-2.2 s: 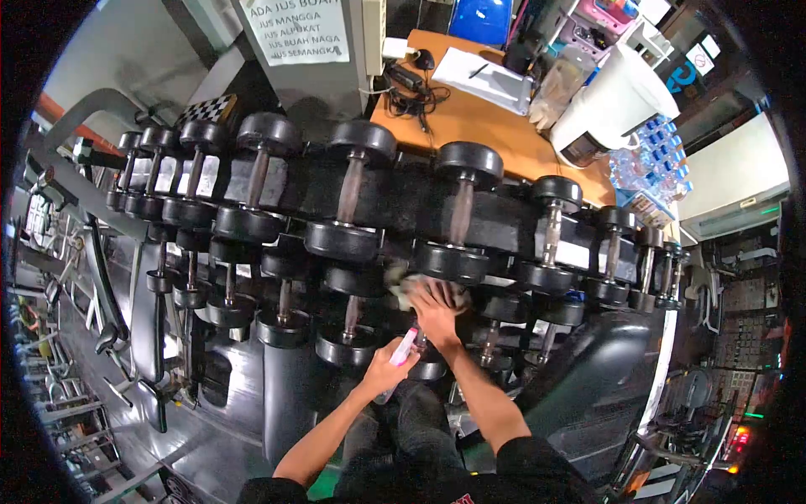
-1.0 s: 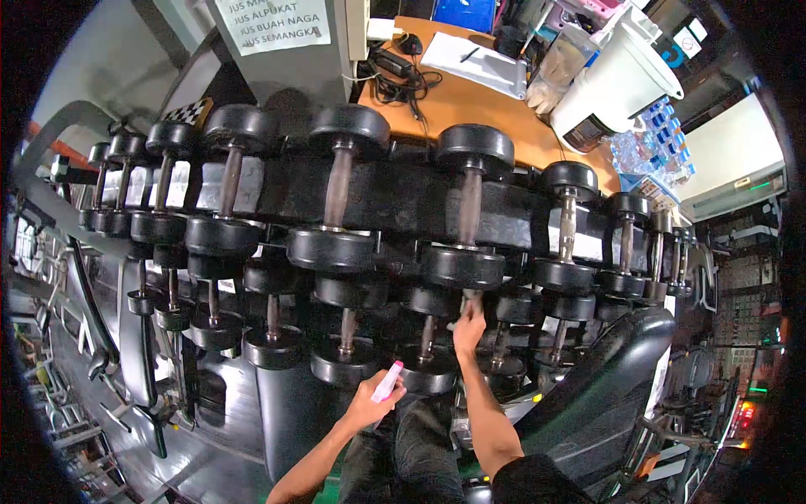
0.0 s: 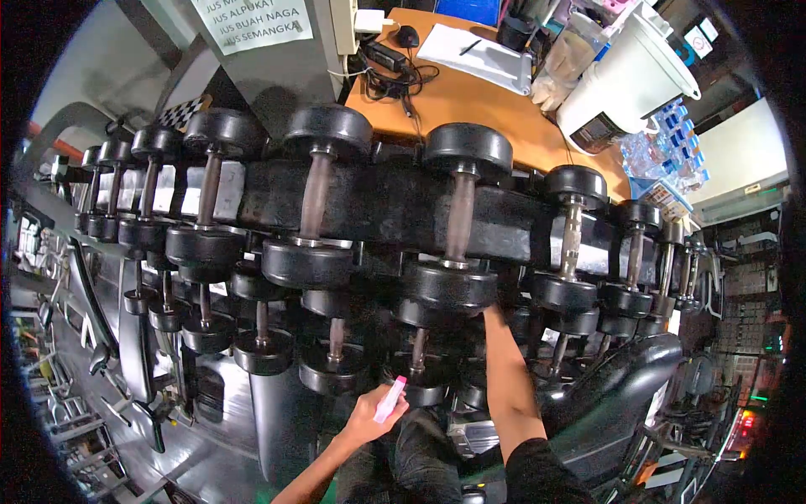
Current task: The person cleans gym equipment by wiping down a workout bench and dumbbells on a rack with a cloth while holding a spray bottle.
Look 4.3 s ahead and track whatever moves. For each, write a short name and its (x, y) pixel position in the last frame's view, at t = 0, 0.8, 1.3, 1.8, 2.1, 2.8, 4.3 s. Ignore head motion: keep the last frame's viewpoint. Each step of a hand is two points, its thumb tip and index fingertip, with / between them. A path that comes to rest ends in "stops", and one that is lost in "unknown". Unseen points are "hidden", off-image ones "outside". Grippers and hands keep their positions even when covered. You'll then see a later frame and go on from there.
pink and white spray bottle: (389, 402) (374, 398) (353, 407) (342, 413) (338, 420) (369, 420) (369, 418)
beige cleaning cloth: (456, 315) (427, 320) (440, 339) (376, 340) (385, 324) (476, 382) (424, 356)
left hand: (406, 405)/(401, 395) (395, 401)/(392, 393) (373, 407)/(370, 401) (362, 412)/(358, 407) (359, 420)/(355, 415) (385, 423)/(380, 420) (383, 422)/(378, 419)
right hand: (471, 277)/(470, 274) (435, 340)/(428, 324) (439, 332)/(441, 322) (392, 335)/(389, 325) (391, 332)/(397, 320) (492, 389)/(487, 377) (431, 354)/(428, 346)

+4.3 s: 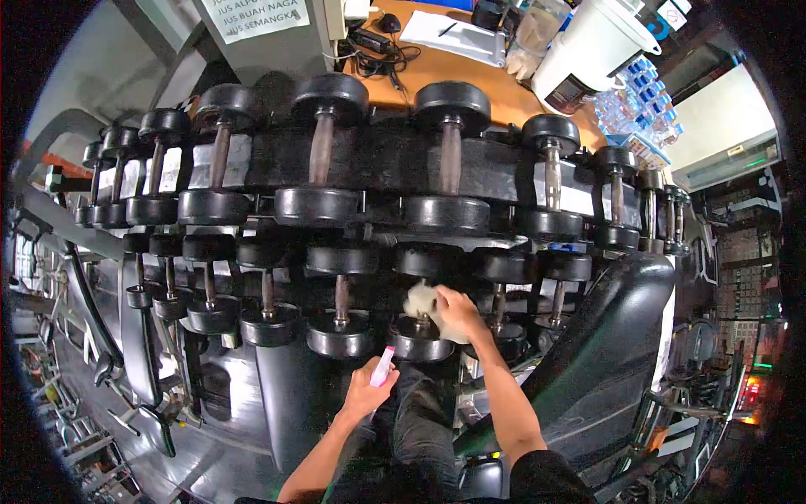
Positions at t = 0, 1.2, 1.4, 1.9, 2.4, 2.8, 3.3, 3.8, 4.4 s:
pink and white spray bottle: (380, 370) (374, 375) (366, 376) (365, 377) (369, 384) (376, 395) (400, 407) (408, 410) (386, 430)
beige cleaning cloth: (428, 306) (414, 312) (433, 319) (384, 312) (441, 316) (432, 318) (491, 364) (429, 330) (400, 327)
left hand: (395, 373)/(389, 371) (389, 375)/(385, 372) (383, 379)/(379, 375) (381, 379)/(377, 375) (386, 386)/(381, 382) (390, 399)/(386, 394) (412, 411)/(405, 409) (420, 413)/(413, 410) (398, 432)/(393, 430)
right hand: (436, 302)/(432, 296) (433, 322)/(436, 322) (435, 332)/(438, 327) (384, 327)/(388, 323) (450, 322)/(451, 319) (440, 324)/(444, 322) (486, 385)/(489, 375) (433, 361)/(433, 356) (389, 355)/(389, 348)

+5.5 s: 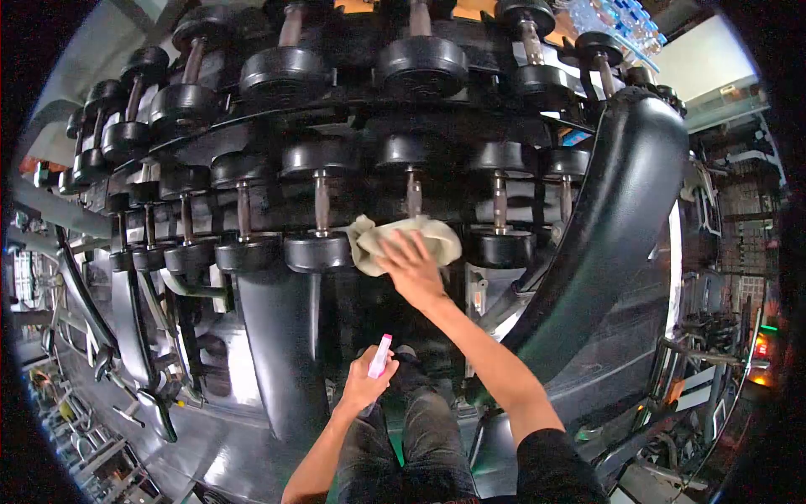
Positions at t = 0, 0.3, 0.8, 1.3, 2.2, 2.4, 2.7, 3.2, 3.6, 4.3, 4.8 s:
pink and white spray bottle: (378, 360) (384, 357) (381, 355) (362, 353) (350, 352) (349, 350) (340, 358) (336, 379) (358, 457) outside outside
beige cleaning cloth: (401, 242) (389, 238) (466, 240) (405, 274) (419, 286) (427, 292) (375, 264) (443, 277) (455, 369) (547, 433) (566, 380)
left hand: (396, 363)/(390, 357) (405, 361)/(397, 355) (401, 357)/(394, 352) (382, 355)/(377, 349) (369, 356)/(364, 348) (370, 354)/(366, 346) (360, 361)/(355, 353) (358, 382)/(353, 371) (382, 457)/(383, 450) outside outside/(462, 495)
right hand: (393, 268)/(387, 259) (375, 267)/(374, 259) (452, 263)/(460, 255) (420, 253)/(416, 247) (436, 287)/(435, 277) (442, 285)/(431, 277) (407, 252)/(402, 246) (454, 277)/(452, 268) (492, 368)/(467, 352) (572, 435)/(557, 418) (600, 380)/(583, 352)

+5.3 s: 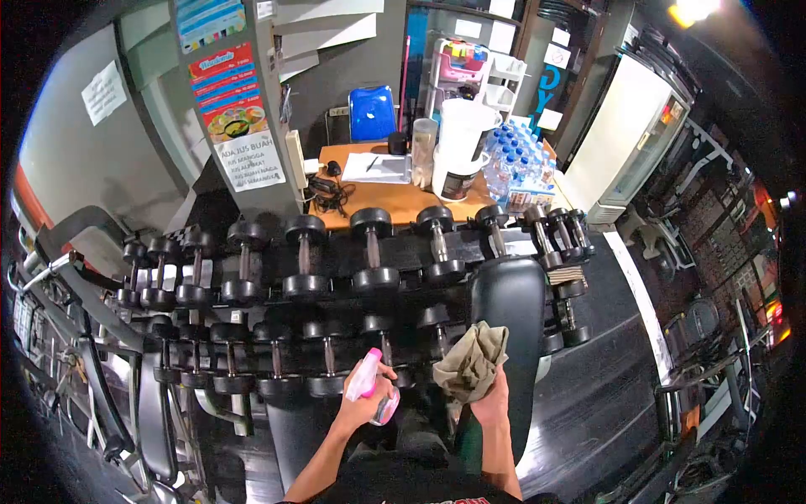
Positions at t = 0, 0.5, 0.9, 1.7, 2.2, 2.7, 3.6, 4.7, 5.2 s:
pink and white spray bottle: (369, 381) (404, 256) (415, 231) (416, 232) (412, 244) (409, 249) (405, 253) (412, 252) (402, 263)
beige cleaning cloth: (471, 362) (501, 241) (497, 190) (427, 208) (434, 211) (422, 220) (433, 214) (439, 214) (455, 229)
left hand: (389, 384)/(385, 372) (423, 254)/(418, 251) (430, 227)/(425, 227) (429, 229)/(425, 230) (426, 242)/(421, 242) (422, 248)/(418, 247) (418, 253)/(414, 251) (428, 251)/(425, 250) (418, 262)/(415, 258)
right hand: (499, 363)/(484, 347) (517, 243)/(513, 236) (509, 183)/(505, 181) (440, 221)/(426, 212) (455, 222)/(443, 203) (422, 233)/(418, 231) (432, 213)/(434, 216) (462, 222)/(453, 212) (452, 227)/(448, 224)

